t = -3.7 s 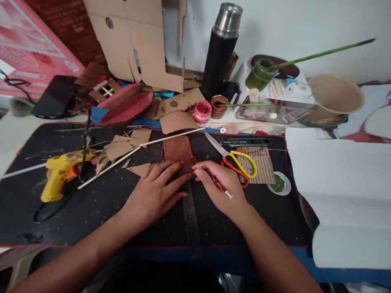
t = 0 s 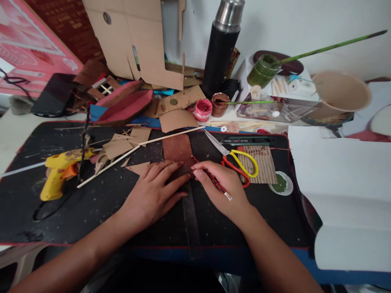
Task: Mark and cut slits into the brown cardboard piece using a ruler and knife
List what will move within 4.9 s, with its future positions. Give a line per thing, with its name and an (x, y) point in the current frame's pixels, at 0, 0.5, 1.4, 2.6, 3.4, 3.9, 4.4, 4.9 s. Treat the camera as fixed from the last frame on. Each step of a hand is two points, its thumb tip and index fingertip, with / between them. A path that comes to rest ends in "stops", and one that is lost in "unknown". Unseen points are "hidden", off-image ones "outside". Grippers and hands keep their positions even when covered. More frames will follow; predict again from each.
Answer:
red pencil: (212, 177) (216, 179) (217, 178) (215, 179) (216, 181) (222, 180) (221, 178) (222, 176)
left hand: (183, 189)/(190, 175) (183, 189)/(189, 175) (183, 189)/(189, 175) (183, 189)/(189, 175) (183, 189)/(190, 175) (184, 191)/(189, 174) (185, 191)/(192, 177) (183, 194)/(181, 183)
right hand: (195, 172)/(190, 172) (200, 171)/(193, 171) (200, 168)/(194, 177) (198, 168)/(194, 180) (201, 169)/(195, 183) (207, 168)/(199, 178) (207, 167)/(199, 176) (209, 164)/(201, 175)

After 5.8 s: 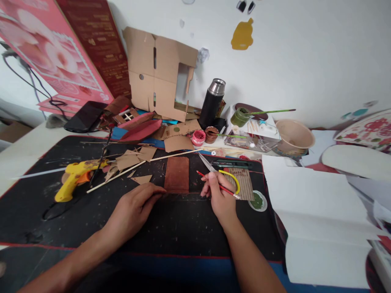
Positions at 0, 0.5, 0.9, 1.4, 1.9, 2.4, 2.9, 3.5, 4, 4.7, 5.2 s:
red pencil: (218, 185) (210, 188) (206, 189) (205, 189) (206, 189) (205, 189) (206, 190) (207, 189) (215, 189) stops
clear plastic ruler: (182, 197) (181, 198) (179, 199) (179, 199) (179, 198) (179, 199) (179, 199) (179, 199) (181, 199) (182, 186) (181, 189)
left hand: (160, 193)/(165, 193) (171, 203)/(176, 191) (170, 203)/(175, 191) (170, 203)/(176, 191) (170, 203)/(176, 191) (171, 203)/(176, 191) (171, 203)/(175, 191) (173, 207)/(176, 192) (168, 204)/(174, 196) (171, 192)/(175, 182) (167, 190)/(174, 184)
right hand: (211, 172)/(203, 181) (201, 176)/(194, 189) (195, 178)/(190, 191) (194, 179)/(189, 192) (195, 179)/(190, 192) (195, 180)/(189, 192) (196, 180)/(191, 192) (198, 178)/(192, 191) (208, 177)/(199, 186) stops

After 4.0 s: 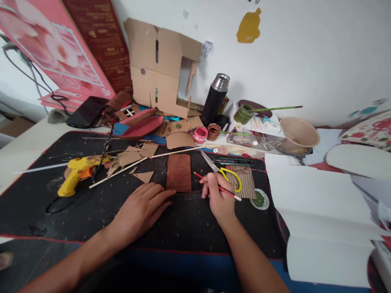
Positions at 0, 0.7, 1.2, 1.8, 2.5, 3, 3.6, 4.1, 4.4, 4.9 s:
red pencil: (218, 186) (218, 187) (216, 187) (214, 186) (212, 184) (212, 185) (211, 186) stops
clear plastic ruler: (183, 196) (184, 183) (183, 186) (181, 183) stops
left hand: (170, 201)/(175, 193) (173, 189)/(177, 179) (169, 187)/(175, 181) (168, 187)/(172, 181) (165, 189)/(170, 178) (162, 187)/(172, 178) (163, 184)/(171, 180) stops
right hand: (210, 174)/(201, 184) (210, 174)/(201, 184) (207, 175)/(200, 185) (204, 174)/(197, 185) (203, 173)/(196, 183) (202, 175)/(195, 185) (200, 176)/(194, 185) stops

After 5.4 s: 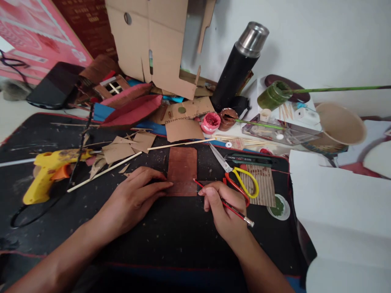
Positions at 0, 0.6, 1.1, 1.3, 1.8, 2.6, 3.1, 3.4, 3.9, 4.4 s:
red pencil: (223, 202) (223, 201) (224, 194) (222, 194) (222, 191) (221, 190) (220, 190) (216, 189) (203, 188) (201, 187)
right hand: (208, 188)/(199, 196) (207, 188)/(199, 197) (212, 179)/(203, 192) (211, 179)/(202, 193) (212, 175)/(202, 188) (210, 174)/(202, 187) (210, 173)/(201, 188) (204, 175)/(196, 190) (188, 176)/(184, 192) (187, 173)/(184, 191)

